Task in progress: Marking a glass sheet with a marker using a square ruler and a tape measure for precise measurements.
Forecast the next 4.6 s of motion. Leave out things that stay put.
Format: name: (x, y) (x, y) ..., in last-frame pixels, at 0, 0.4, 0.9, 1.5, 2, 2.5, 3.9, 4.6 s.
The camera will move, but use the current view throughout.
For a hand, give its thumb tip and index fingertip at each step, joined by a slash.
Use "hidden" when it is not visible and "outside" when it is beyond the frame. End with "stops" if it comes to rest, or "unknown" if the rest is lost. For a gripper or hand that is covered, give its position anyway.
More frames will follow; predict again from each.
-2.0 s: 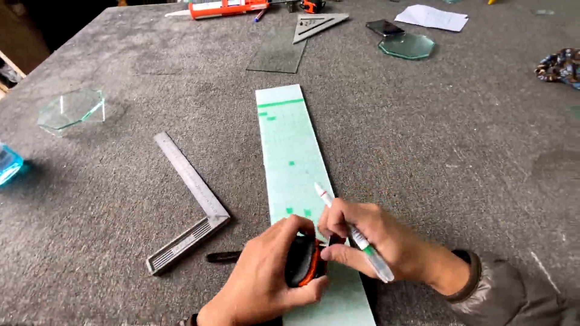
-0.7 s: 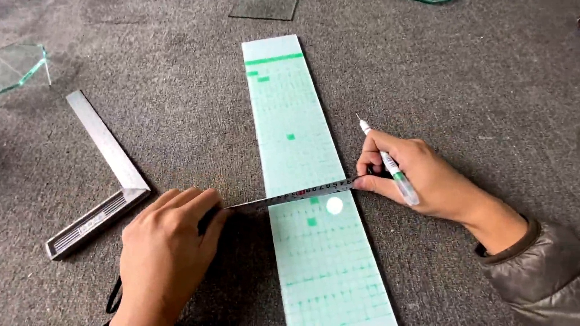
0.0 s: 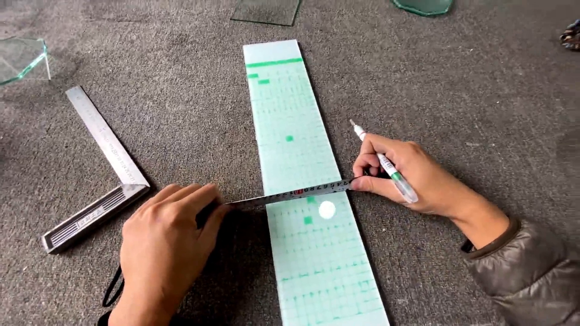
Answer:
black and orange tape measure: (213, 212) (212, 216) (213, 216) (210, 233) (211, 232) (211, 233) (216, 232) (216, 232)
white and green marker pen: (386, 164) (387, 170) (387, 171) (391, 180) (391, 180) (392, 180) (391, 208) (389, 212)
left hand: (228, 204)/(210, 214) (229, 210)/(211, 221) (229, 212)/(209, 221) (229, 226)/(220, 231) (230, 226)/(217, 231) (230, 228)/(217, 229) (232, 225)/(214, 238) (231, 223)/(215, 237)
right hand: (351, 185)/(381, 173) (351, 192)/(383, 177) (352, 192)/(381, 180) (356, 207)/(376, 196) (358, 206)/(373, 197) (359, 206)/(372, 198) (345, 208)/(366, 215) (344, 209)/(367, 217)

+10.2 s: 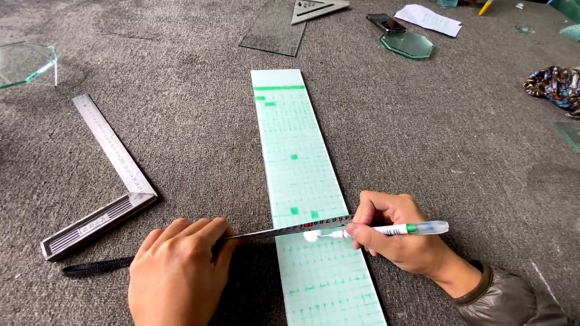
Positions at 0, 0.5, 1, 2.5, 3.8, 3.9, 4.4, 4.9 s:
black and orange tape measure: (221, 244) (221, 244) (220, 244) (219, 244) (208, 240) (210, 243) (216, 231) (215, 231)
white and green marker pen: (389, 230) (391, 229) (389, 229) (392, 228) (432, 180) (432, 181) (420, 172) (401, 199)
left hand: (237, 236)/(220, 247) (238, 236)/(221, 248) (237, 236)/(221, 247) (239, 236)/(220, 247) (223, 224)/(215, 233) (226, 228)/(216, 240) (233, 226)/(218, 237) (230, 224)/(219, 231)
right hand: (346, 228)/(366, 237) (349, 227)/(370, 235) (347, 228)/(367, 236) (350, 225)/(371, 235) (405, 165)/(424, 182) (404, 167)/(422, 183) (390, 155)/(400, 171) (364, 188)/(373, 196)

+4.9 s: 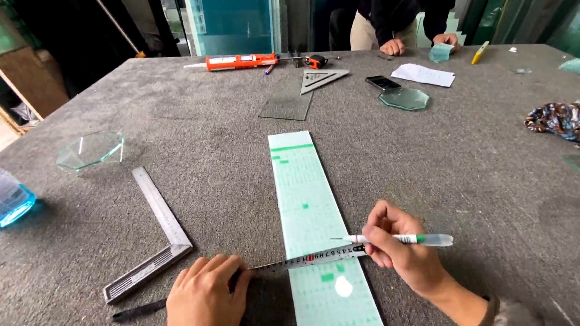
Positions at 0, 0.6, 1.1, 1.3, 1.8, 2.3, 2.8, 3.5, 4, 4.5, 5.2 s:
white and green marker pen: (397, 239) (376, 251) stops
right hand: (363, 231)/(373, 238) (349, 250)/(355, 255) (343, 250)/(360, 259) (344, 251)/(359, 260) (343, 250)/(360, 258) (342, 252)/(359, 260) (343, 253)/(359, 262) (343, 251)/(361, 260) (344, 251)/(361, 260) (346, 250)/(364, 259) (346, 247)/(363, 256)

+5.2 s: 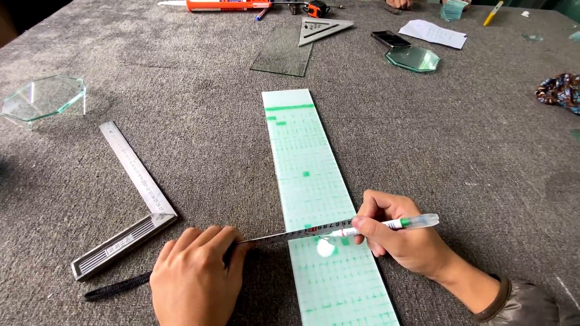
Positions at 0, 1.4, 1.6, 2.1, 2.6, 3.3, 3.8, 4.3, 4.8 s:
black and orange tape measure: (232, 250) (231, 249) (231, 250) (232, 250) (233, 249) (216, 267) stops
white and green marker pen: (384, 226) (384, 225) (382, 226) (382, 226) (391, 214) (415, 201) (402, 220) (394, 239) (385, 242)
left hand: (249, 239)/(231, 253) (248, 240)/(233, 252) (246, 239)/(232, 254) (246, 240)/(230, 256) (248, 241)/(234, 251) (234, 258)/(228, 263) (234, 262)/(223, 269) (231, 260)/(223, 266) (234, 257)/(223, 266)
right hand: (353, 222)/(371, 232) (353, 222)/(372, 231) (351, 224)/(367, 233) (349, 225)/(366, 233) (363, 210)/(381, 219) (390, 191)/(404, 205) (375, 214)/(385, 226) (358, 237)/(373, 246) (351, 240)/(366, 249)

